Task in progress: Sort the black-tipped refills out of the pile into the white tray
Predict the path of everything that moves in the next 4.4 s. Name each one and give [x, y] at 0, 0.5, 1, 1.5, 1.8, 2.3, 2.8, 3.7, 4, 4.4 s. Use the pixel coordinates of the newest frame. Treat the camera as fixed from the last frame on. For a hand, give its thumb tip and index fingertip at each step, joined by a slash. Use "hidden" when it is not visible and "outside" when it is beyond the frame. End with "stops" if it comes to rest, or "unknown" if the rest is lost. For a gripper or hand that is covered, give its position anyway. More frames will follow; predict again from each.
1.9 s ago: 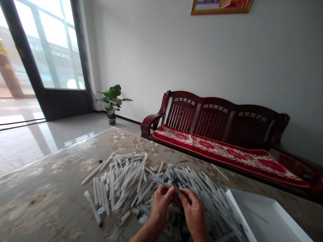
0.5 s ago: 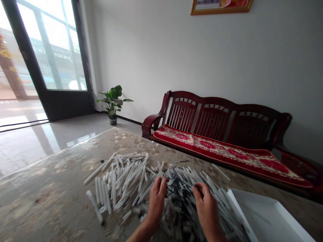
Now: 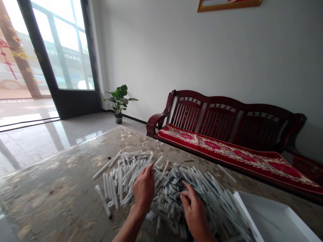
left hand: [151, 171]/[153, 164] [155, 187]/[158, 181] [148, 179]/[153, 174] [162, 179]/[163, 182] [178, 198]/[180, 194] [175, 181]/[173, 181] [177, 183]/[175, 187] stops
right hand: [183, 194]/[181, 184] [183, 194]/[178, 191] [180, 197]/[175, 196] [173, 215]/[169, 214] [182, 197]/[181, 199] [187, 189]/[182, 200] [183, 193]/[181, 200] [183, 192]/[181, 194] [184, 191]/[180, 195] [187, 188]/[180, 195]

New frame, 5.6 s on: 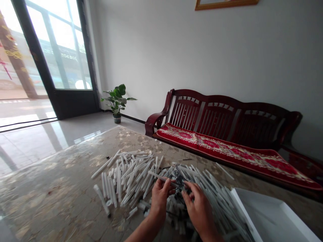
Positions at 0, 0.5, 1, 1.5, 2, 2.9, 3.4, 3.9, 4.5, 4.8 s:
white pen barrel: [161, 177] [150, 173] [172, 188] [179, 184] [176, 188] hidden hidden hidden hidden hidden
left hand: [171, 178]/[170, 182] [162, 172]/[161, 176] [163, 176]/[168, 175] [155, 169]/[157, 171] [166, 178]/[166, 171] [130, 169]/[134, 166] [106, 194]/[108, 192] [115, 190]/[112, 179] [166, 183]/[162, 181] [169, 184]/[165, 182]
right hand: [185, 190]/[183, 184] [196, 186]/[193, 187] [180, 190]/[180, 203] [185, 191]/[183, 191] [178, 194]/[176, 193] [170, 206]/[165, 201] [168, 208]/[163, 204] [168, 208]/[162, 205] [180, 193]/[174, 205] [182, 190]/[179, 202]

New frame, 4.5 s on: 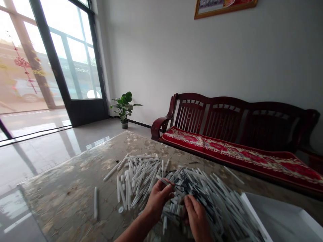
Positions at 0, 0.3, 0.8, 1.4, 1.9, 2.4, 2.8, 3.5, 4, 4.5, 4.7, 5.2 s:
white pen barrel: [166, 182] [169, 183] [169, 183] [171, 186] [171, 185] [171, 184] [171, 184] [169, 184] [160, 178] [162, 179] [169, 185] [173, 195]
left hand: [172, 185]/[169, 184] [175, 186]/[172, 185] [175, 186]/[172, 187] [176, 186]/[174, 188] [176, 185]/[173, 187] [175, 184]/[172, 187] [174, 184]/[172, 186] [173, 182]/[170, 186] [166, 177]/[163, 179] [166, 178]/[164, 181] [176, 185]/[173, 189] [166, 183]/[170, 189]
right hand: [186, 195]/[182, 208] [189, 193]/[186, 206] [190, 193]/[188, 204] [190, 192]/[188, 200] [188, 193]/[188, 193] [190, 194]/[187, 194] [189, 195]/[187, 191] [191, 193]/[190, 189] [208, 188]/[207, 190] [210, 188]/[210, 187] [195, 191]/[195, 186] [179, 201]/[176, 203]

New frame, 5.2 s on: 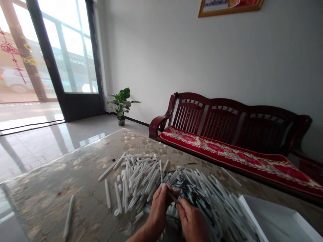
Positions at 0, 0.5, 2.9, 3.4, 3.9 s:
white pen barrel: [172, 197] [182, 188] hidden hidden hidden
bunch of translucent pens: [224, 208] [224, 208] [235, 219] [231, 216] [192, 196]
left hand: [166, 184]/[169, 191] [172, 184]/[171, 177] [224, 210]/[230, 217] unknown
right hand: [178, 204]/[175, 205] [187, 200]/[183, 194] [225, 195]/[225, 197] [225, 207]/[225, 205] [195, 194]/[197, 188]

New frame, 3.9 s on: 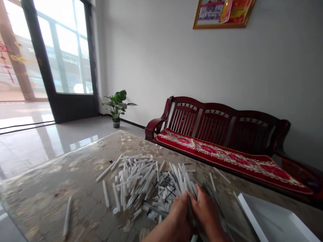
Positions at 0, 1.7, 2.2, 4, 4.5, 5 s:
bunch of translucent pens: [187, 189] [136, 174] stops
right hand: [190, 191]/[191, 186] [166, 163]/[164, 160] [167, 157]/[166, 156] [215, 206]/[212, 198] outside/[225, 239] outside/[211, 226]

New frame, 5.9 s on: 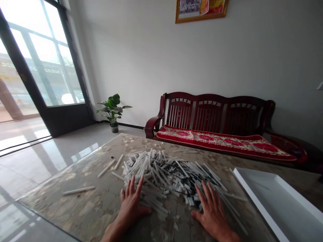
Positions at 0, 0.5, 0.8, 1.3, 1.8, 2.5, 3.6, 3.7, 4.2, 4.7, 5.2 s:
left hand: [141, 210]/[140, 179] [157, 200]/[153, 174] [165, 197]/[159, 173] [107, 169]/[96, 171] [126, 162]/[123, 157] [147, 165]/[150, 161] [165, 206]/[169, 183] [169, 196]/[172, 176] [186, 215]/[189, 187] [206, 240]/[218, 230] [197, 213]/[203, 212]
right hand: [193, 208]/[195, 186] [191, 198]/[192, 179] [193, 195]/[194, 177] [170, 215]/[170, 185] [163, 211]/[161, 185] [169, 202]/[165, 183] [214, 195]/[216, 182] [215, 189]/[214, 178] [222, 196]/[225, 185] [223, 193]/[222, 183] [219, 170]/[220, 164]

